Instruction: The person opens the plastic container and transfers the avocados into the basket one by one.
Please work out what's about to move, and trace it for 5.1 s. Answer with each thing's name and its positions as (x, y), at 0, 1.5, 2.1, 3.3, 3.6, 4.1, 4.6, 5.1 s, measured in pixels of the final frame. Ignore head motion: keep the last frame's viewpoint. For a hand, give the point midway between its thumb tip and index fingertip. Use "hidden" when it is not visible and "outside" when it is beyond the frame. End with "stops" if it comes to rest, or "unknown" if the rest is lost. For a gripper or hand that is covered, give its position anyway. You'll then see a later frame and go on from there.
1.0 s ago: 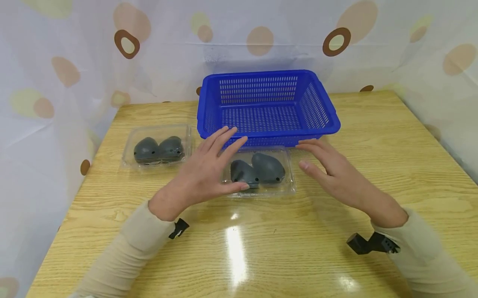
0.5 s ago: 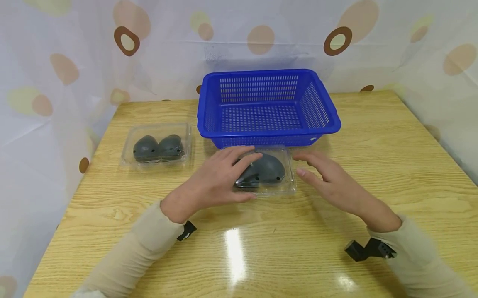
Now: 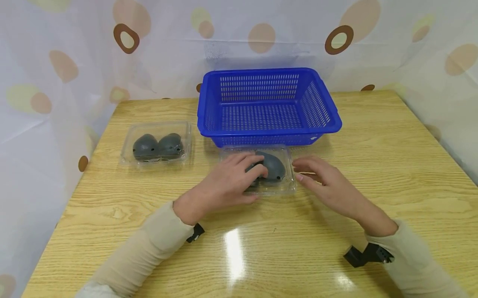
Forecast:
left hand: (267, 185) (279, 179) (279, 179) (277, 178) (277, 176) (279, 166) (279, 157) (268, 150)
right hand: (298, 170) (300, 172) (297, 169) (299, 183) (299, 182) (300, 183) stops

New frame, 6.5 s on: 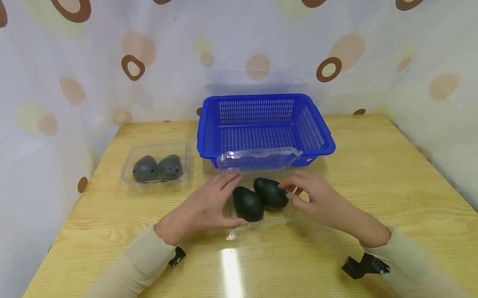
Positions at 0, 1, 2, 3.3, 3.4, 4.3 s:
dark green avocado: (271, 193) (267, 196) (271, 193) (296, 183) (299, 183) (324, 164)
right hand: (287, 190) (269, 196) (273, 191) (300, 181) (302, 181) (326, 162)

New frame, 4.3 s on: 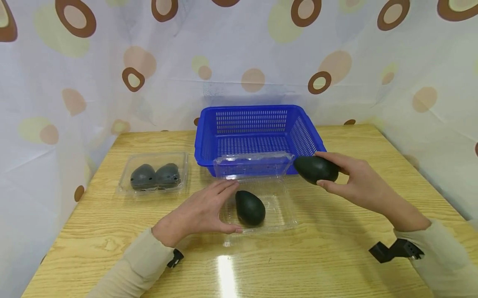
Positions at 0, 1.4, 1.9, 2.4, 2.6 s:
dark green avocado: (317, 170) (297, 140) (290, 142) (289, 147) (288, 149)
right hand: (319, 168) (297, 139) (291, 144) (291, 147) (290, 150)

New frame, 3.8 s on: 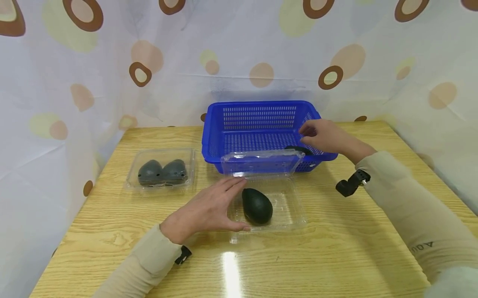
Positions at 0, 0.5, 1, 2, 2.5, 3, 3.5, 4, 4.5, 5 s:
right hand: (303, 138) (309, 137) (315, 146) (299, 184) (278, 193) (261, 199) (254, 204) (253, 204) (253, 204) (259, 202)

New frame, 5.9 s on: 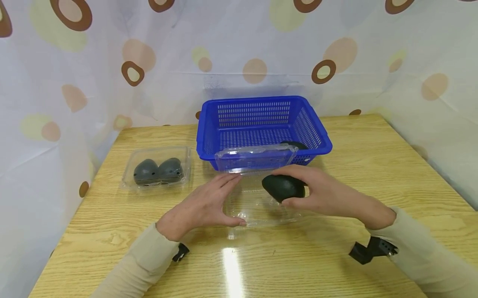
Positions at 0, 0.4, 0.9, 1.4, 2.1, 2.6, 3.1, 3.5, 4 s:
dark green avocado: (283, 188) (294, 185) (313, 175) (324, 159) (313, 134) (295, 129) (283, 133) (276, 136) (271, 143)
right hand: (281, 188) (292, 184) (311, 173) (320, 158) (309, 134) (291, 129) (279, 134) (271, 137) (268, 146)

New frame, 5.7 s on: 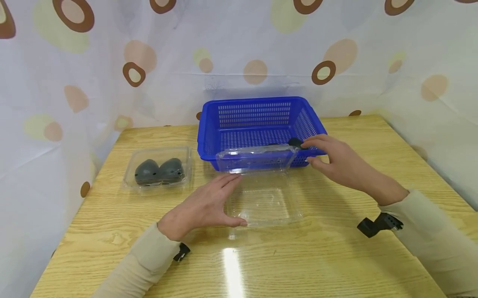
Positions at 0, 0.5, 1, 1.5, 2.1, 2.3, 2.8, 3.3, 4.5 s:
clear plastic clamshell container: (260, 193) (260, 193) (261, 193) (266, 192) (282, 191) (287, 190) (306, 190) (323, 188) (360, 183)
left hand: (249, 196) (250, 197) (250, 197) (256, 196) (272, 194) (278, 194) (293, 196) (303, 194) (336, 189)
right hand: (307, 153) (300, 179) (277, 201) (275, 200) (288, 196) unknown

